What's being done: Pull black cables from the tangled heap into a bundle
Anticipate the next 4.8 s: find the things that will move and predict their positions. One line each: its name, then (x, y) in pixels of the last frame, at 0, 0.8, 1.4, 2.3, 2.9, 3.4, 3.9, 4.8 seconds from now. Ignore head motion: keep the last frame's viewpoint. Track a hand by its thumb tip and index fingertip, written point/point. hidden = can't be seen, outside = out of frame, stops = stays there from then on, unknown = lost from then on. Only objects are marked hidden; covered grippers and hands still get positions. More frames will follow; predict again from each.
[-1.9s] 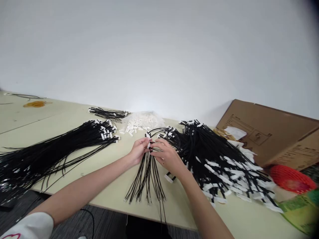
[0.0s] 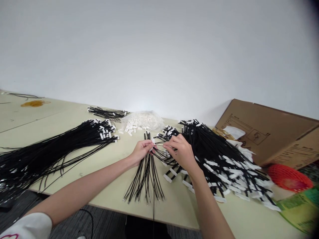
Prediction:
left hand: (156, 143)/(156, 148) (157, 144)/(157, 149) (158, 145)/(158, 150) (158, 146)/(158, 150) (158, 146)/(158, 151) (150, 139)/(151, 141) (151, 138)/(151, 141) (155, 142)/(156, 147)
right hand: (166, 145)/(163, 146) (164, 145)/(164, 148) (163, 146)/(162, 149) (163, 147)/(162, 149) (162, 147)/(160, 151) (154, 154)/(149, 158) (172, 136)/(170, 138) (166, 141)/(164, 144)

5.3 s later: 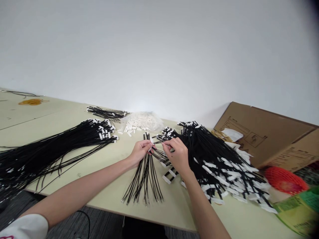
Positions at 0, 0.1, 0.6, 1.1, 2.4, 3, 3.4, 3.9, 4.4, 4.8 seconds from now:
black cable harness with white connectors: (159, 151) (158, 151) (159, 152) (159, 152) (159, 152) (159, 152) (159, 153) (159, 152) (162, 149) (167, 137)
left hand: (155, 143)/(155, 148) (155, 143)/(155, 147) (155, 144)/(156, 149) (155, 144)/(156, 149) (155, 144)/(156, 149) (156, 145)/(156, 149) (156, 145)/(157, 149) (156, 144)/(156, 148) (157, 151)/(161, 150) (138, 129)/(138, 127)
right hand: (165, 144)/(164, 147) (165, 144)/(164, 147) (164, 144)/(164, 148) (162, 145)/(161, 147) (163, 146)/(162, 150) (163, 146)/(162, 149) (162, 146)/(161, 149) (161, 146)/(159, 148) (157, 145)/(159, 147) (233, 133)/(230, 149)

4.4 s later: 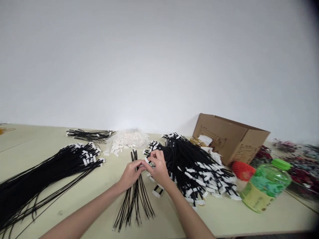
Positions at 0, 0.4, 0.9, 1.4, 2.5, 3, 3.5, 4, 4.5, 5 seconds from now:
black cable harness with white connectors: (150, 164) (152, 153) (181, 110) hidden hidden hidden hidden hidden hidden hidden
small white plastic connector: hidden hidden hidden hidden (125, 157) (141, 156) (142, 157) (144, 157) (142, 159) (141, 160)
left hand: (145, 167)/(149, 166) (126, 148)/(126, 146) (136, 160)/(136, 154) (138, 168)/(139, 161) (127, 154)/(127, 153) (136, 157)/(136, 156) (137, 163)/(137, 159) (136, 164)/(137, 163) (140, 162)/(140, 163) (141, 161)/(140, 165)
right hand: (145, 161)/(146, 163) (194, 143)/(196, 156) (206, 100)/(198, 109) unknown

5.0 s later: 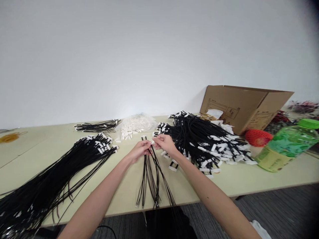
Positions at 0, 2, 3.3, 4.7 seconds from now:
small white plastic connector: (153, 142) (147, 138) (150, 139) (149, 142)
left hand: (153, 143)/(152, 147) (146, 140)/(147, 140) (151, 140)/(151, 142) (151, 141)/(150, 143)
right hand: (152, 138)/(155, 143) (187, 119)/(185, 117) (158, 138)/(157, 140) (152, 146)/(150, 147)

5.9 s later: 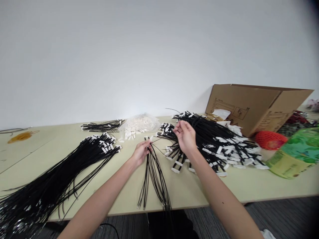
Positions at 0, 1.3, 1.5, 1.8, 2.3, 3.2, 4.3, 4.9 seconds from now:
right hand: (181, 122)/(180, 123) (161, 139)/(161, 143) (160, 138)/(161, 142) (160, 140)/(159, 141) (161, 140)/(161, 143) (160, 140)/(158, 142) (156, 145)/(152, 145) (155, 147)/(152, 147)

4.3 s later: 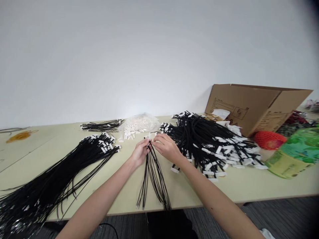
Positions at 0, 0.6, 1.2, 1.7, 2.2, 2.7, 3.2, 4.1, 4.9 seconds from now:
black cable harness with white connectors: (159, 171) (158, 171) (159, 167) (160, 166) (159, 166) (159, 166) (159, 166) (159, 164) (160, 163)
right hand: (155, 144)/(151, 145) (155, 146)/(152, 147) (175, 125)/(174, 126) (176, 126)/(174, 125) (161, 137)/(160, 139) stops

